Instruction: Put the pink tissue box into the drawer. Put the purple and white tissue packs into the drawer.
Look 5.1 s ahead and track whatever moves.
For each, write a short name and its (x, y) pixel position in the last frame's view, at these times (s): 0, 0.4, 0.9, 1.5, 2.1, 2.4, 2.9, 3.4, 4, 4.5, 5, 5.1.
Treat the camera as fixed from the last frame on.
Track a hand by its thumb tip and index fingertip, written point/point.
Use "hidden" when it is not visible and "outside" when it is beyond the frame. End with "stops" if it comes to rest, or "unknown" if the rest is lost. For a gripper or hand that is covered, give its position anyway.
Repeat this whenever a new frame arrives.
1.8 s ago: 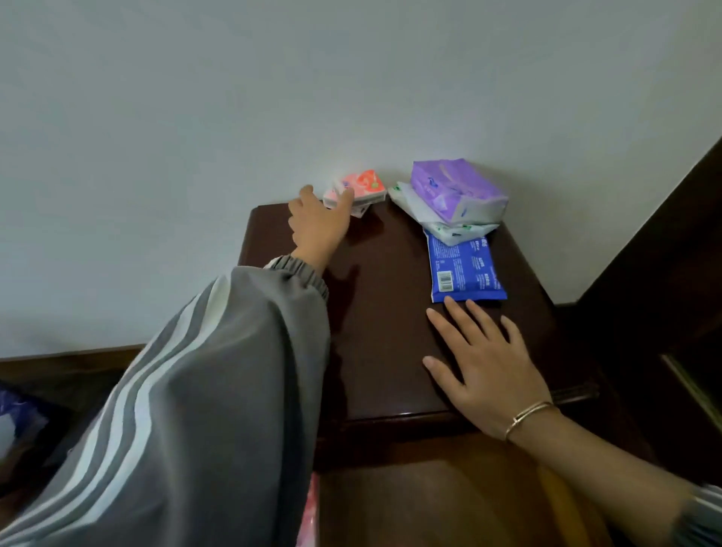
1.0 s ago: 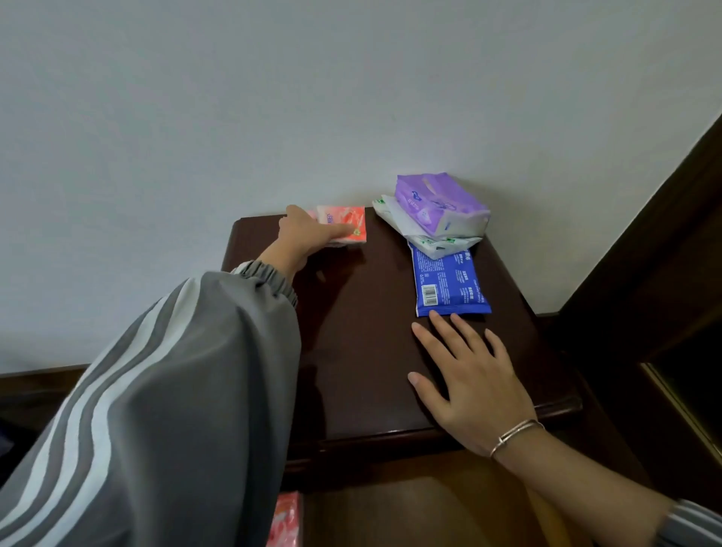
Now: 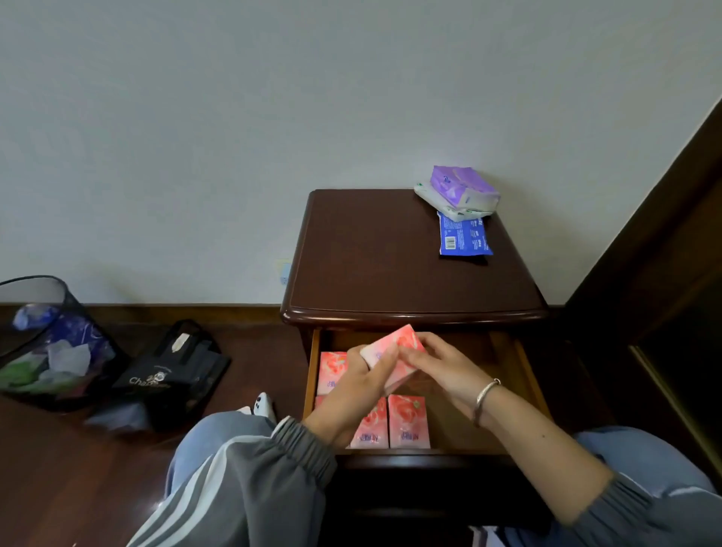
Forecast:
stack of pink tissue packs: (394, 355) (396, 360) (373, 366) (367, 372) stops
purple tissue pack: (464, 187) (464, 187) (464, 187) (464, 187) (464, 187) (464, 187) (464, 187) (464, 187) (469, 186) (438, 120) (436, 290) (454, 324)
white and green tissue pack: (448, 208) (448, 208) (448, 208) (448, 208) (448, 208) (448, 208) (448, 208) (448, 208) (460, 217) (436, 174) (404, 338) (421, 373)
left hand: (398, 347)/(384, 349) (320, 368)/(308, 359) (320, 375)/(322, 373) (323, 375)/(321, 370) (325, 377)/(320, 367) (322, 367)/(321, 371) (376, 243)/(377, 241) (455, 174)/(411, 200) (452, 197)/(440, 199) (424, 153)/(418, 147) (401, 299)/(393, 289) (418, 332)/(410, 319)
right hand: (397, 344)/(395, 341) (399, 353)/(402, 342) (370, 361)/(373, 341) (367, 363)/(367, 353) (371, 357)/(377, 343) (444, 328)/(434, 320) (475, 269)/(494, 252) (475, 272)/(495, 253) (478, 272)/(496, 253) (485, 268)/(500, 254) (513, 299)/(488, 304) (500, 335)/(480, 339)

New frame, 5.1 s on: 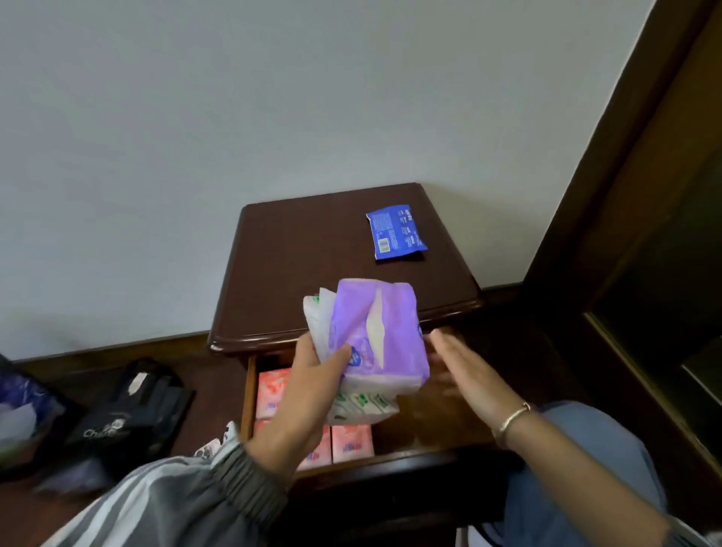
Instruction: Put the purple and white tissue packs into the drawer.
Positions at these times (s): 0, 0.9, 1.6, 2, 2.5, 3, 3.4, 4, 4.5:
purple tissue pack: (378, 334) (431, 387) (443, 375) (447, 371) (434, 366) (480, 365) (441, 379) (416, 389) (427, 391)
white and green tissue pack: (347, 392) (330, 409) (399, 402) (408, 396) (399, 394) (406, 398) (382, 370) (372, 360) (394, 358)
left hand: (346, 346)/(338, 334) (320, 396)/(324, 387) (378, 392)/(359, 366) (385, 392)/(394, 359) (410, 403)/(392, 370) (419, 400)/(404, 373) (412, 391)/(424, 368) (402, 374)/(370, 370) (383, 379)/(370, 375)
right hand: (427, 338)/(412, 343) (460, 389)/(461, 363) (440, 402)/(442, 410) (449, 402)/(443, 405) (447, 370)/(443, 365) (522, 344)/(514, 335) (481, 370)/(475, 366) (432, 395)/(432, 372) (452, 366)/(458, 350)

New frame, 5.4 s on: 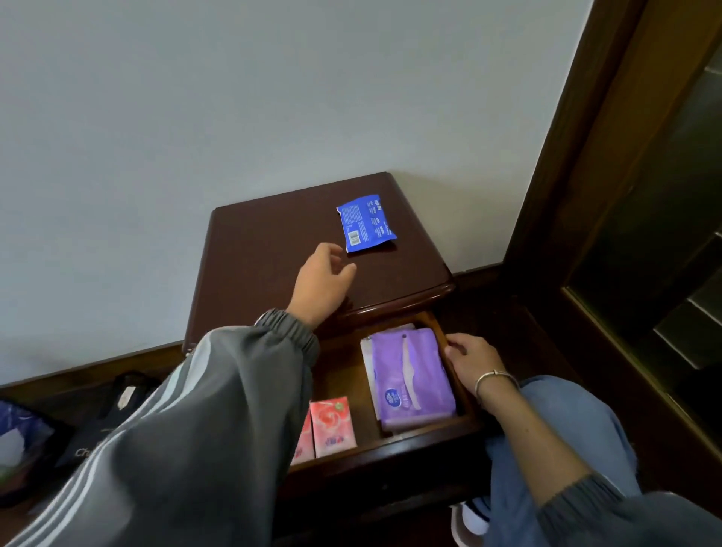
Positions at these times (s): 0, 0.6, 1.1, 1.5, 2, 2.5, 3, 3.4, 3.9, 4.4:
blue wet wipes packet: (365, 223) (363, 214) (348, 242) (377, 372) (353, 377) (372, 379) (350, 377) (354, 381) (364, 383) (363, 382)
left hand: (354, 262)/(342, 250) (398, 223)/(368, 203) (355, 262)/(336, 231) (377, 399)/(347, 344) (336, 413)/(339, 415) (291, 420)/(283, 392) stops
right hand: (446, 347)/(441, 338) (446, 349)/(436, 338) (448, 316)/(445, 310) (368, 358)/(367, 347) (358, 394)/(365, 377) (378, 379)/(385, 371) (356, 373)/(365, 361) (365, 381)/(373, 369) (373, 391)/(388, 383) (379, 395)/(369, 378)

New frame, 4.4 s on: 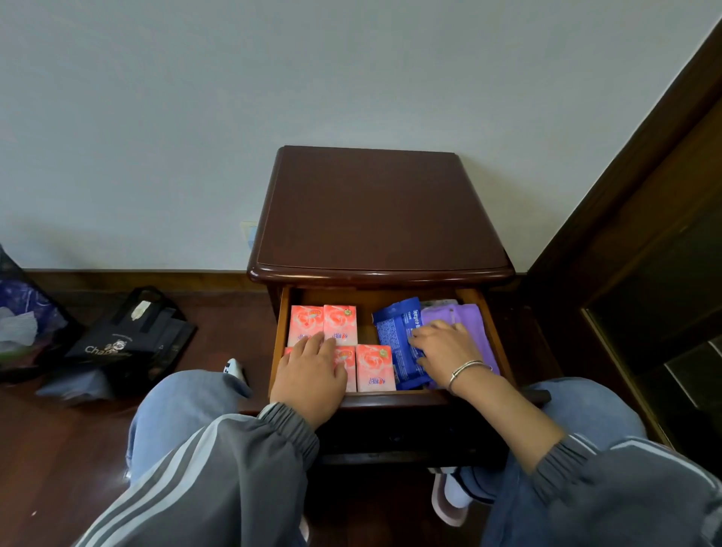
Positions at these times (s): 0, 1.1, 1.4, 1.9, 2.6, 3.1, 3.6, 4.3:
blue wet wipes packet: (402, 342) (407, 307) hidden hidden hidden hidden hidden hidden
dark wooden drawer: (386, 345) (392, 312) (391, 298) (390, 295) stops
dark wooden drawer: (386, 440) (386, 440) (386, 440) (386, 440) (386, 440) (381, 380) (377, 341) (375, 335)
left hand: (342, 357)/(334, 331) (338, 340)/(321, 259) (333, 299)/(316, 263) (326, 294)/(315, 264) (352, 440)/(344, 472) (325, 417)/(339, 447) (309, 350)/(332, 370) (318, 326)/(332, 331)
right hand: (418, 355)/(409, 339) (449, 338)/(470, 258) (447, 307)/(471, 267) (447, 299)/(472, 269) (441, 406)/(432, 481) (455, 396)/(423, 443) (454, 339)/(413, 359) (435, 320)/(411, 326)

